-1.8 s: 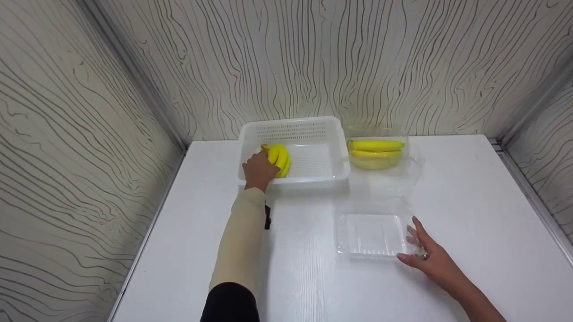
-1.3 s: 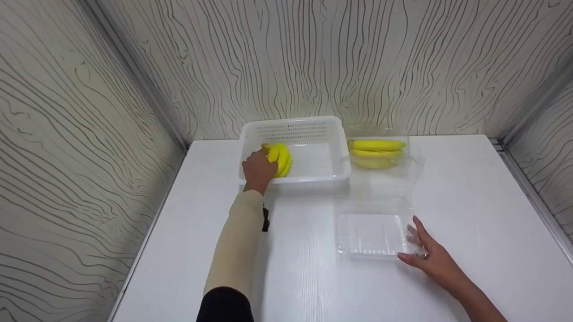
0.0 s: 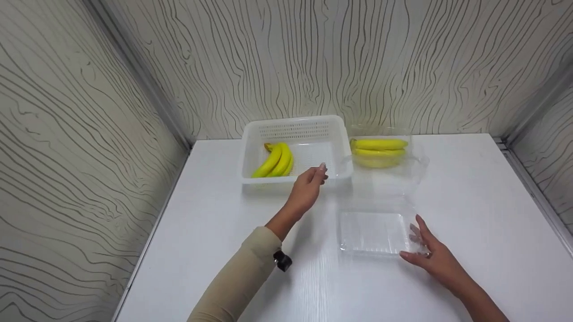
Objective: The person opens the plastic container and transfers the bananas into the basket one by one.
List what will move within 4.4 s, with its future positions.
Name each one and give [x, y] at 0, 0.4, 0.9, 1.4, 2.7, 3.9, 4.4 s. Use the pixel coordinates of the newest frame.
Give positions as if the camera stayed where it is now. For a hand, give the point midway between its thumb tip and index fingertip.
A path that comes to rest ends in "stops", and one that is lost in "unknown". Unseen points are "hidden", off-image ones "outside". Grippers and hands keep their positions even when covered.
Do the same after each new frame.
clear plastic clamshell container: [380, 216] [380, 214] [384, 222] [382, 224] [384, 226] [390, 219] [405, 213]
left hand: [333, 176] [346, 169] [359, 186] [366, 227] [354, 238] [358, 234] [372, 223]
right hand: [415, 240] [415, 239] [415, 239] [418, 240] [432, 243] [436, 251] [453, 242]

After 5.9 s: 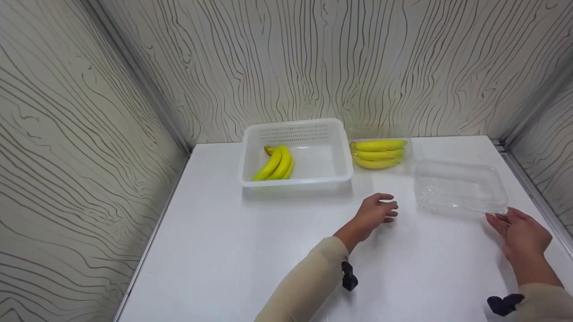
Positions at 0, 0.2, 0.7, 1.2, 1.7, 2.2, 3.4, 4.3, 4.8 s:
clear plastic clamshell container: [460, 188] [463, 184] [470, 176] [477, 168] stops
clear plastic clamshell container: [380, 149] [380, 149] [380, 149] [380, 149] [380, 149] [380, 149] [378, 150] [389, 171] [391, 178]
bunch of yellow bananas: [378, 154] [378, 154] [378, 154] [378, 154] [378, 154] [378, 154] [375, 154] [387, 176] [390, 182]
left hand: [403, 208] [395, 206] [386, 205] [382, 200] [375, 197] [372, 190] [367, 188] [363, 184] [363, 187]

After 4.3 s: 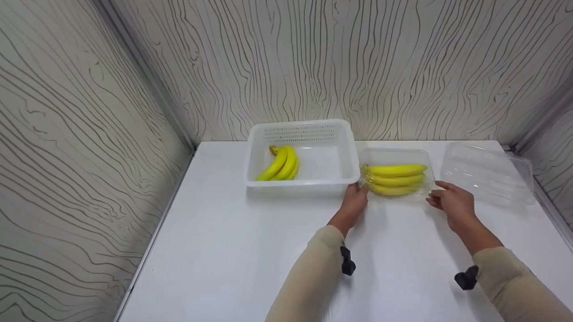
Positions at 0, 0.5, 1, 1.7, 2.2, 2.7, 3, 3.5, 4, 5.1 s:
clear plastic clamshell container: [397, 174] [399, 181] [402, 195] [389, 222] [369, 234] [362, 231] [362, 227] [366, 223] stops
bunch of yellow bananas: [395, 180] [397, 186] [402, 201] [388, 228] [369, 239] [362, 236] [362, 233] [365, 228] stops
left hand: [369, 187] [369, 190] [370, 200] [354, 228] [336, 242] [329, 242] [332, 241] [336, 233] [355, 227] [373, 232]
right hand: [440, 194] [443, 199] [448, 216] [435, 244] [416, 253] [408, 249] [408, 243] [405, 238] stops

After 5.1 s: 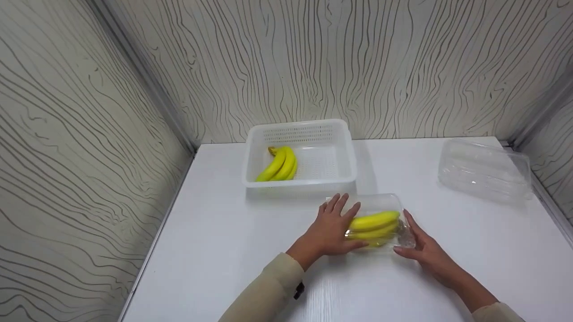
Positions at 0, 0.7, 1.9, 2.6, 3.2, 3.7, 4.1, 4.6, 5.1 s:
clear plastic clamshell container: [367, 223] [368, 222] [367, 221] [369, 220] [370, 220] [370, 221] [370, 220] [368, 212] [367, 208]
left hand: [371, 230] [371, 228] [371, 225] [369, 219] [369, 217] [369, 215] [367, 206] [358, 179] [359, 173]

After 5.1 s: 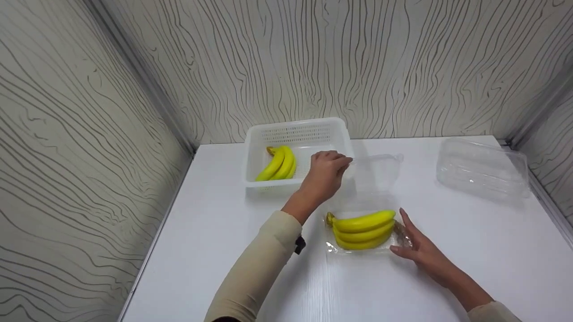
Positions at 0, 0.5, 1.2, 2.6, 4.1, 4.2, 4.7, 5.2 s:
bunch of yellow bananas: [362, 231] [362, 231] [362, 231] [362, 231] [372, 238] stops
left hand: [357, 172] [355, 167] [359, 167] [367, 165] [374, 245] stops
right hand: [402, 233] [399, 236] [400, 240] [411, 244] stops

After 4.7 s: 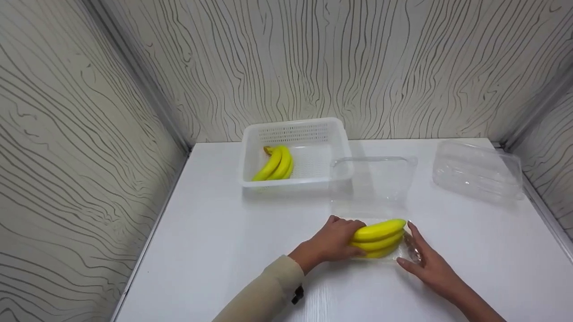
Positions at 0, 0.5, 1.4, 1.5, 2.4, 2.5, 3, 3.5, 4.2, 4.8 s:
bunch of yellow bananas: [372, 238] [372, 237] [354, 213] [349, 212] [316, 182] [313, 176] [316, 157] [317, 145] [322, 159] [322, 160]
left hand: [373, 250] [373, 249] [352, 228] [348, 228] [318, 202] [315, 196] [320, 174] [322, 158] [324, 169] [324, 173]

